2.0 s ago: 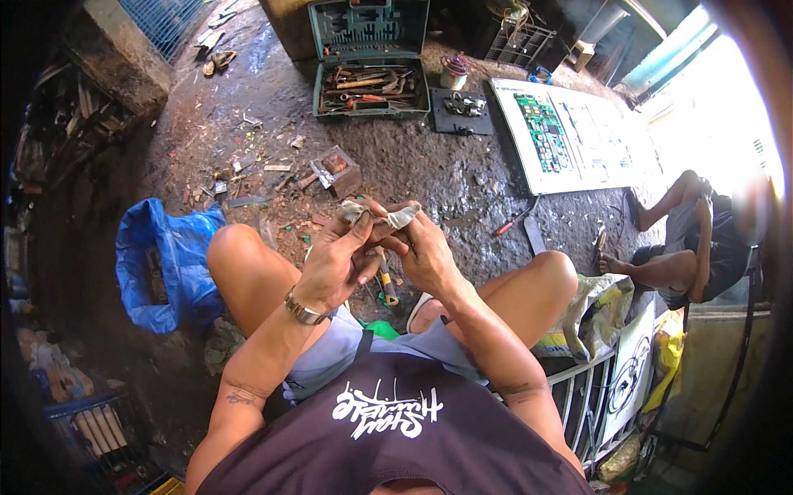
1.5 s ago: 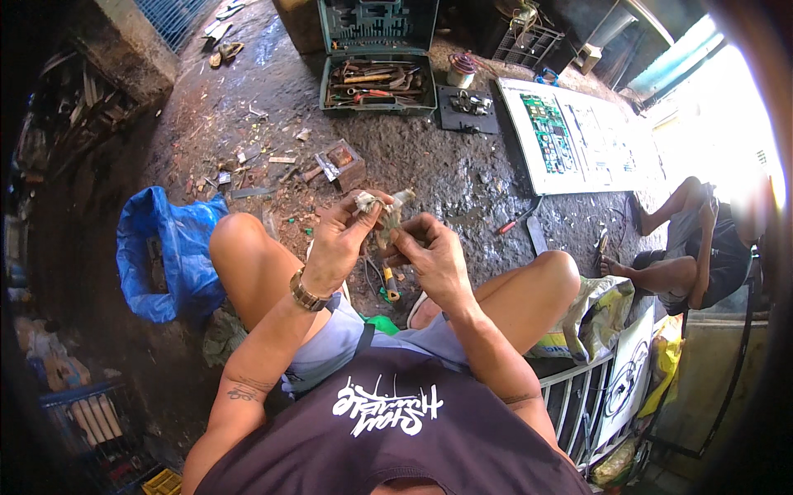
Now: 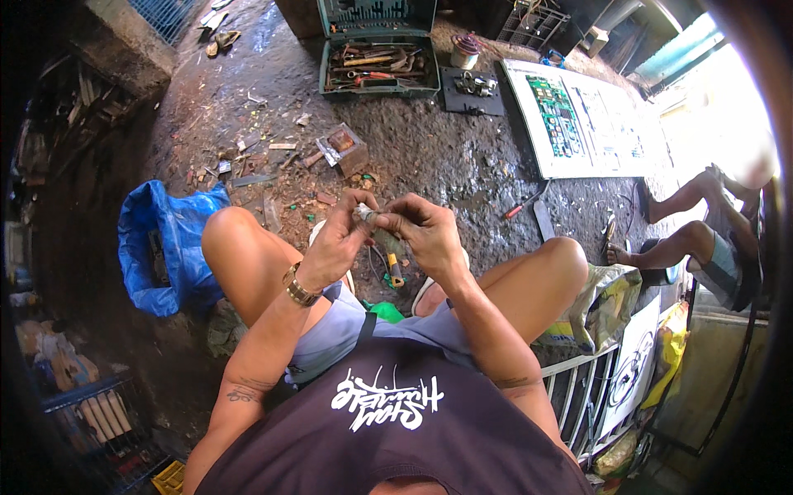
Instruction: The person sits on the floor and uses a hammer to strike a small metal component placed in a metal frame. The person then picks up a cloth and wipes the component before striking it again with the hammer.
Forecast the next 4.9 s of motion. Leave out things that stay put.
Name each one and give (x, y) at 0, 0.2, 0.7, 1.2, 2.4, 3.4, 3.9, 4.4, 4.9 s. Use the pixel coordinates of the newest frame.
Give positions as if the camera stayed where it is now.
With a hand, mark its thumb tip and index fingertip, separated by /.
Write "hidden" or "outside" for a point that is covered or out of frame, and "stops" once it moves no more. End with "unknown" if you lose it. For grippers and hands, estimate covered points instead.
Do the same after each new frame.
left hand: (375, 221)/(375, 206) (377, 228)/(380, 214) (377, 230)/(372, 221) (372, 224)/(373, 219) (358, 212)/(358, 209) (357, 208)/(369, 204) (354, 203)/(359, 200) (354, 213)/(360, 206) (358, 219)/(368, 215)
right hand: (379, 222)/(384, 216) (383, 230)/(384, 228) (379, 213)/(379, 217) (372, 212)/(373, 215) (379, 209)/(371, 197) (381, 211)/(381, 195) (380, 214)/(379, 209) (382, 214)/(382, 210) (394, 205)/(391, 193)

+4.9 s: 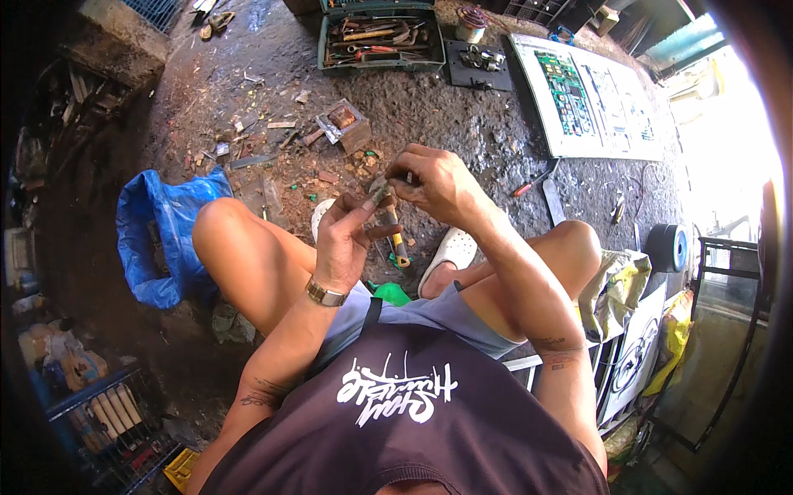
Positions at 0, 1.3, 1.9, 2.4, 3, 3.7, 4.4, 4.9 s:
small grey cloth: (378, 191) (385, 195) (378, 222) (391, 226) (395, 226) (400, 210) (381, 239) (386, 236)
left hand: (360, 201)/(371, 196) (351, 221)/(365, 224) (342, 245)/(348, 218) (394, 253)/(376, 232) (391, 240)/(391, 204) (378, 211)/(390, 198) (365, 212)/(368, 211) (370, 237)/(368, 227)
right hand: (399, 185)/(396, 172) (441, 193)/(440, 171) (404, 259)/(411, 248) (411, 227)/(406, 209) (412, 210)/(413, 191) (390, 248)/(397, 241) (389, 266)/(393, 259) (413, 239)/(416, 216)

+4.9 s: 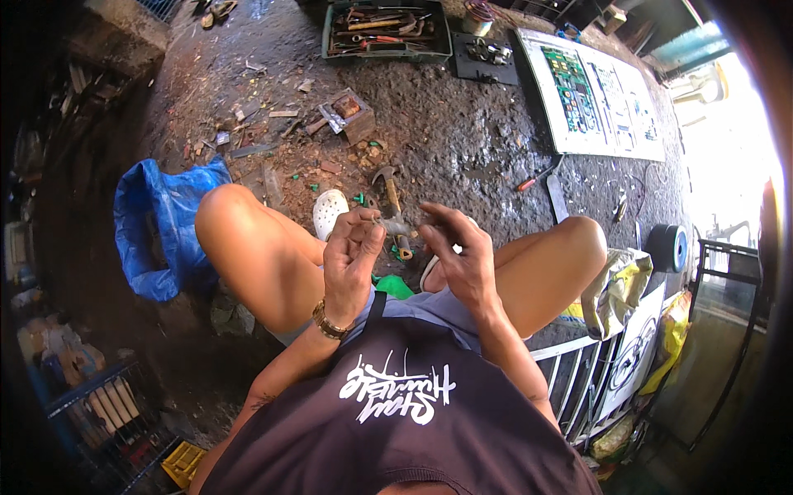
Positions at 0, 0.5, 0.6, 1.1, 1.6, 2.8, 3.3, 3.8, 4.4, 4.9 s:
small grey cloth: (394, 228) (387, 243) (383, 236) (116, 198) hidden hidden hidden hidden hidden hidden
claw hammer with yellow and black handle: (395, 208) (395, 208) (395, 208) (395, 208) (395, 208) (395, 208) (388, 190) (388, 190) (387, 187) (399, 176)
flat rusty chisel blade: hidden hidden hidden hidden (296, 272) (319, 157) (316, 151) (314, 143) (315, 141) (308, 134)
left hand: (378, 229)/(376, 218) (394, 263)/(392, 230) (390, 257)/(385, 220) (117, 212)/(111, 191) (302, 266)/(302, 262) (324, 172)/(330, 172) (309, 162)/(308, 169) (309, 151)/(301, 159) (316, 151)/(293, 155) (287, 146)/(279, 140)
right hand: (421, 232)/(424, 209) (398, 247)/(398, 242) (390, 239)/(391, 234) (492, 141)/(489, 131) (413, 239)/(417, 235) (395, 180)/(398, 184) (394, 240)/(408, 237) (396, 241)/(409, 236) (401, 240)/(413, 228) (405, 231)/(416, 219)

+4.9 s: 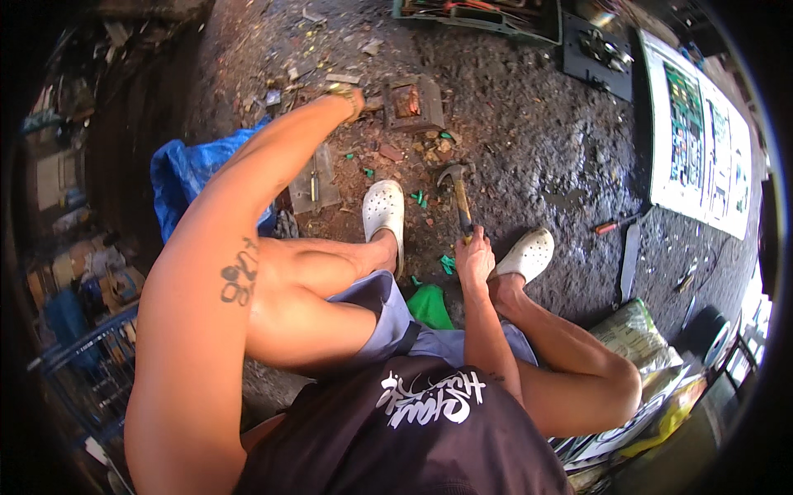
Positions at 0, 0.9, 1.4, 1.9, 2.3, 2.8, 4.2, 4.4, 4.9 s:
claw hammer with yellow and black handle: (462, 203) (487, 210) (487, 211) (484, 211) (484, 211) (487, 210) (527, 93) (726, 175) (473, 182)
flat rusty chisel blade: (372, 104) (372, 111) (369, 112) (360, 109) (364, 112) (374, 110) (384, 114) (386, 114) (375, 153)
left hand: (344, 116)/(337, 108) (368, 123)/(355, 127) (367, 126)/(352, 131) (358, 126)/(347, 114) (363, 125)/(356, 118) (375, 134)/(350, 130) (377, 139)/(364, 137) (378, 140)/(363, 138) (364, 169)/(354, 178)
right hand: (461, 241)/(476, 230) (478, 244)/(486, 242) (476, 246)/(490, 240) (476, 245)/(491, 237) (476, 243)/(491, 235) (470, 243)/(472, 253) (511, 138)/(506, 141) (670, 103)/(637, 107) (465, 227)/(468, 229)

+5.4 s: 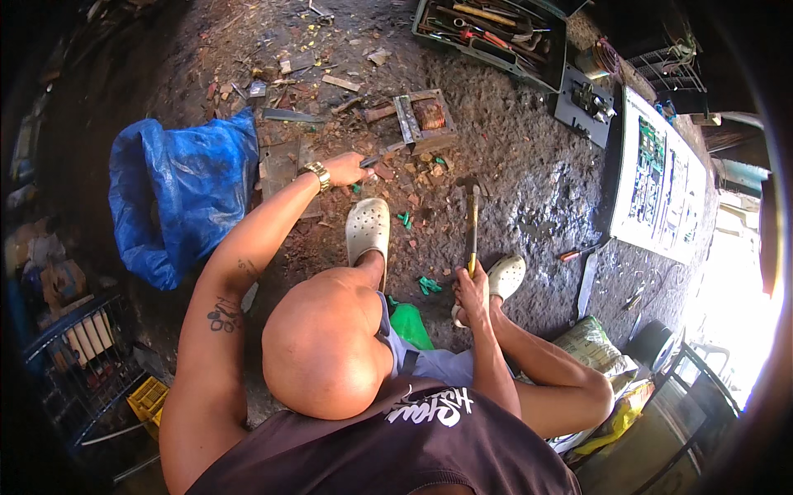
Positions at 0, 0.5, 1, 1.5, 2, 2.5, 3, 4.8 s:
claw hammer with yellow and black handle: (472, 229) (461, 237) (454, 239) (442, 240) (462, 235) (399, 213) (510, 216) (570, 178)
flat rusty chisel blade: (379, 156) (373, 161) (347, 200) (324, 237) stops
long screwdriver with black and yellow handle: (294, 187) (294, 187) (295, 184) (372, 151) (374, 139) (379, 142) (377, 134) (331, 164)
left hand: (376, 169)/(364, 177) (368, 176)/(362, 179) (305, 200)/(286, 191) (356, 162)/(339, 156) (361, 145)/(344, 137) (363, 146)/(347, 134) (364, 139)/(348, 128) (332, 175)/(318, 181)
right hand: (458, 267)/(461, 270) (451, 270)/(458, 270) (452, 276)/(465, 274) (444, 277)/(458, 274) (449, 265)/(449, 267) (402, 237)/(402, 250) (484, 251)/(484, 260) (532, 229)/(526, 233)

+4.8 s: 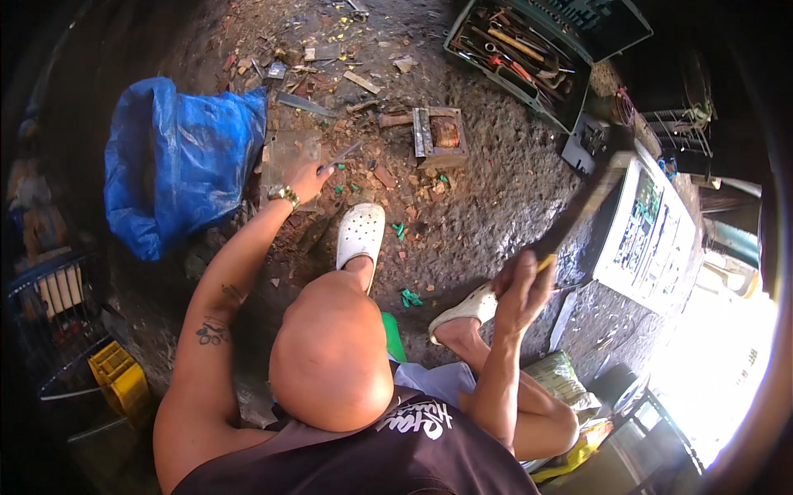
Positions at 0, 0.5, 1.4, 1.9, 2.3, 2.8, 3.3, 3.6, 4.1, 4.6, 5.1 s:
claw hammer with yellow and black handle: (572, 217) (507, 125) (503, 169) (468, 235) (487, 217) (477, 235) (465, 242) (459, 243) (485, 247) (484, 241) (575, 267)
long screwdriver with black and yellow handle: (337, 158) (319, 188) (321, 184) (360, 128) (400, 111) (392, 130) (393, 153) (401, 140) (402, 127) stops
left hand: (335, 169)/(319, 172) (315, 201)/(303, 197) (325, 192)/(312, 187) (370, 155)/(365, 160) (400, 138)/(395, 137) (395, 154)/(385, 158) (380, 169)/(370, 154) (384, 146)/(376, 134) (386, 127)/(379, 113) (391, 125)/(381, 110) (384, 124)/(378, 108)
right hand: (528, 259)/(521, 261) (466, 168)/(472, 177) (471, 205)/(478, 204) (443, 267)/(448, 268) (460, 246)/(464, 253) (454, 261)/(457, 267) (448, 273)/(452, 277) (440, 272)/(442, 274) (462, 270)/(462, 274) (462, 270)/(460, 270) (573, 259)/(547, 268)

